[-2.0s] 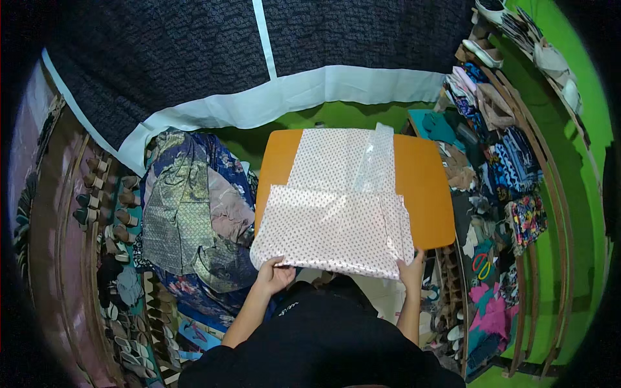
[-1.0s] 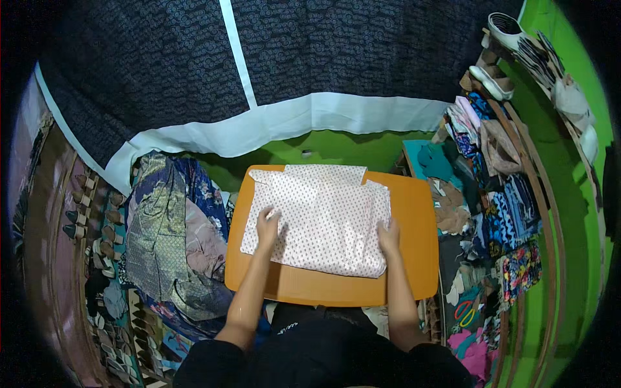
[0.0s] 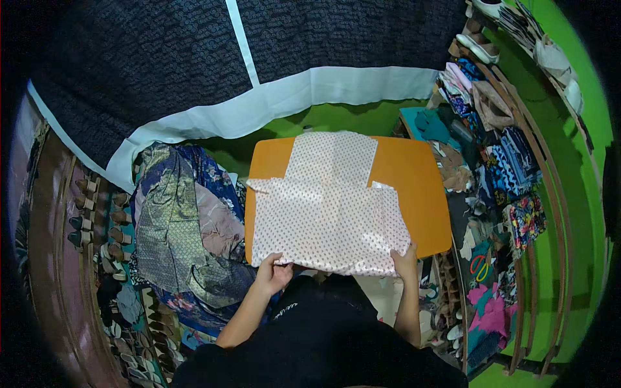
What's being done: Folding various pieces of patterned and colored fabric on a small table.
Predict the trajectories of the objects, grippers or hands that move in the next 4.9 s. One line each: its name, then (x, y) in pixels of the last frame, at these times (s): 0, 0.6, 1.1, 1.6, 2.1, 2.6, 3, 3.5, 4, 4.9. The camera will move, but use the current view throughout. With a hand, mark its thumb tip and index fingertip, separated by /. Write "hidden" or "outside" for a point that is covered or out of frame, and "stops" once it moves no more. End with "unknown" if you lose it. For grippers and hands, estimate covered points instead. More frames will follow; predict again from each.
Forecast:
white polka-dot fabric: (330, 213) (334, 199) (327, 174) (324, 175) (321, 180) (327, 168) (323, 91) (343, 180) stops
left hand: (281, 254)/(285, 251) (275, 161)/(286, 160) (304, 225)/(301, 227) (294, 210)/(292, 211) (299, 206)/(296, 211) (288, 181)/(293, 178) (282, 134)/(278, 118) (300, 221)/(295, 207) (299, 204)/(291, 197) (313, 197)/(314, 195)
right hand: (394, 250)/(412, 238) (419, 180)/(412, 179) (376, 194)/(394, 186) (367, 228)/(375, 229) (341, 168)/(343, 153) (344, 151)/(339, 154) (367, 126)/(367, 117) (377, 211)/(376, 208) (379, 216)/(387, 209) (329, 205)/(329, 188)

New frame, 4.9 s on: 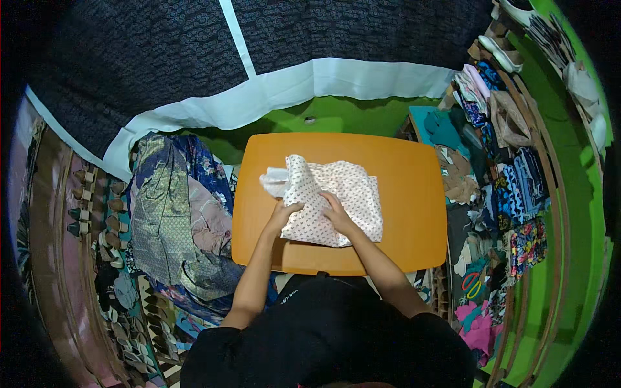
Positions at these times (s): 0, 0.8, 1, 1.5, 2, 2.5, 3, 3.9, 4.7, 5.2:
white polka-dot fabric: (328, 201) (355, 223) (361, 236) (441, 322) (542, 318) (558, 268) (559, 259) (536, 298) stops
gold and blue brocade fabric: (167, 225) (167, 225) (167, 225) (167, 225) (167, 225) (167, 225) (167, 225) (167, 225) (167, 225) (144, 236)
left hand: (304, 205)/(305, 201) (344, 223)/(333, 205) (341, 218)/(340, 214) (367, 259)/(373, 258) (511, 286)/(509, 279) (530, 238)/(529, 223) (518, 234)/(519, 224) (287, 282)/(288, 284) (182, 284)/(183, 281) (173, 270)/(172, 272)
right hand: (321, 211)/(323, 193) (371, 207)/(379, 191) (369, 211)/(377, 201) (393, 279)/(388, 274) (498, 312)/(496, 304) (531, 254)/(525, 246) (527, 252)/(523, 248) (328, 289)/(327, 280) (223, 264)/(219, 256) (224, 231)/(225, 224)

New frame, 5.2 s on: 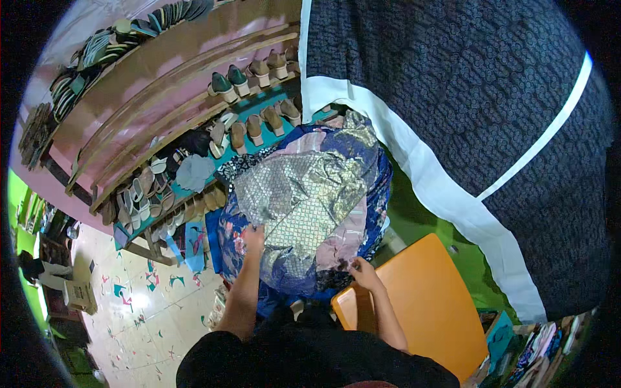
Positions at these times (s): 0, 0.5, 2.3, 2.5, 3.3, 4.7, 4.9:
gold and blue brocade fabric: (301, 204) (305, 215) (392, 313) (441, 312) (447, 335) (430, 355) (430, 355)
left hand: (262, 227)/(257, 225) (326, 272)/(325, 264) (341, 176)/(348, 172) (307, 14)/(314, 9) (404, 310)/(401, 316) (365, 324)/(361, 318) (367, 327)/(362, 316)
right hand: (348, 268)/(352, 262) (331, 237)/(344, 220) (504, 338)/(503, 331) (559, 309)/(559, 299) (407, 356)/(410, 346) outside (446, 380)/(447, 377)

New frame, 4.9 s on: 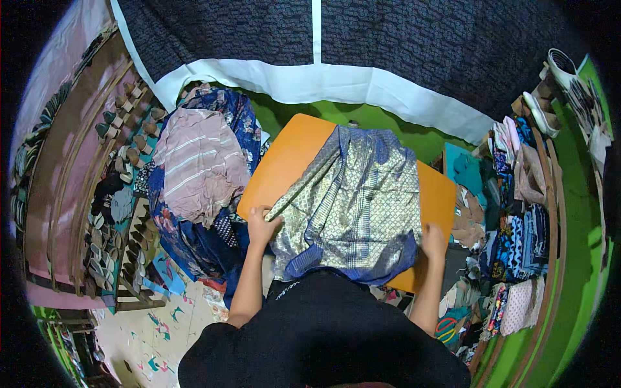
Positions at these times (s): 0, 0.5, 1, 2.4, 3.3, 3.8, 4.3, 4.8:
gold and blue brocade fabric: (351, 204) (344, 204) (324, 186) (335, 193) (323, 227) (303, 255) (305, 254) (305, 249)
left hand: (280, 217)/(269, 210) (275, 218)/(271, 217) (204, 218)/(209, 220) (352, 266)/(352, 256) (276, 280)/(278, 270) (213, 262)/(215, 258) (200, 250)/(206, 244) (197, 248)/(201, 245)
right hand: (423, 231)/(423, 229) (341, 188)/(347, 189) (453, 151)/(452, 153) (377, 209)/(367, 196) (372, 321)/(373, 327) (362, 362)/(367, 355) (365, 354)/(378, 346) (389, 347)/(386, 338)

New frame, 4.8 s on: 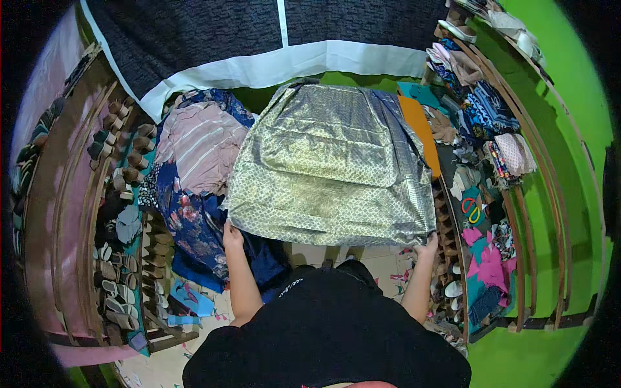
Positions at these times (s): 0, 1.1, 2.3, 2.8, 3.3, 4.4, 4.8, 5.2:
gold and blue brocade fabric: (332, 167) (334, 164) (328, 146) (337, 162) (340, 165) (309, 137) (327, 112) (335, 102)
left hand: (228, 218)/(231, 216) (264, 188)/(257, 181) (307, 206)/(308, 206) (272, 225)/(273, 227) (259, 227)/(259, 225) (257, 165)/(259, 164) (289, 140)/(289, 134) (298, 132)/(296, 127)
right hand: (438, 232)/(429, 232) (438, 164)/(432, 172) (336, 193)/(336, 190) (443, 209)/(436, 216) (452, 218)/(446, 219) (293, 156)/(289, 151) (289, 129)/(288, 120) (295, 118)/(290, 110)

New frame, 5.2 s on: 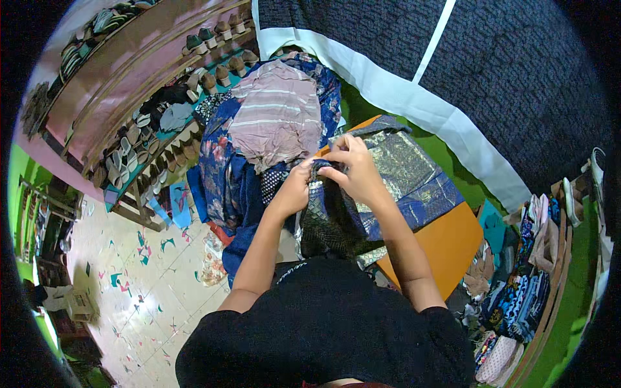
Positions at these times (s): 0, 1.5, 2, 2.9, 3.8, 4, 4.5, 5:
gold and blue brocade fabric: (383, 184) (400, 159) (445, 118) (464, 115) (480, 104) (483, 82) (394, 202) (379, 228)
left hand: (324, 182)/(329, 174) (306, 134)/(311, 122) (410, 43)/(416, 47) (405, 40)/(414, 43) (430, 19)/(432, 13) (394, 2)/outside (284, 178)/(292, 168) (256, 208)/(274, 200)
right hand: (326, 169)/(329, 156) (483, 145)/(482, 149) (511, 155)/(510, 159) (535, 191)/(535, 193) (560, 181)/(558, 178) (569, 209)/(569, 203) (429, 290)/(435, 287) (415, 327)/(416, 327)

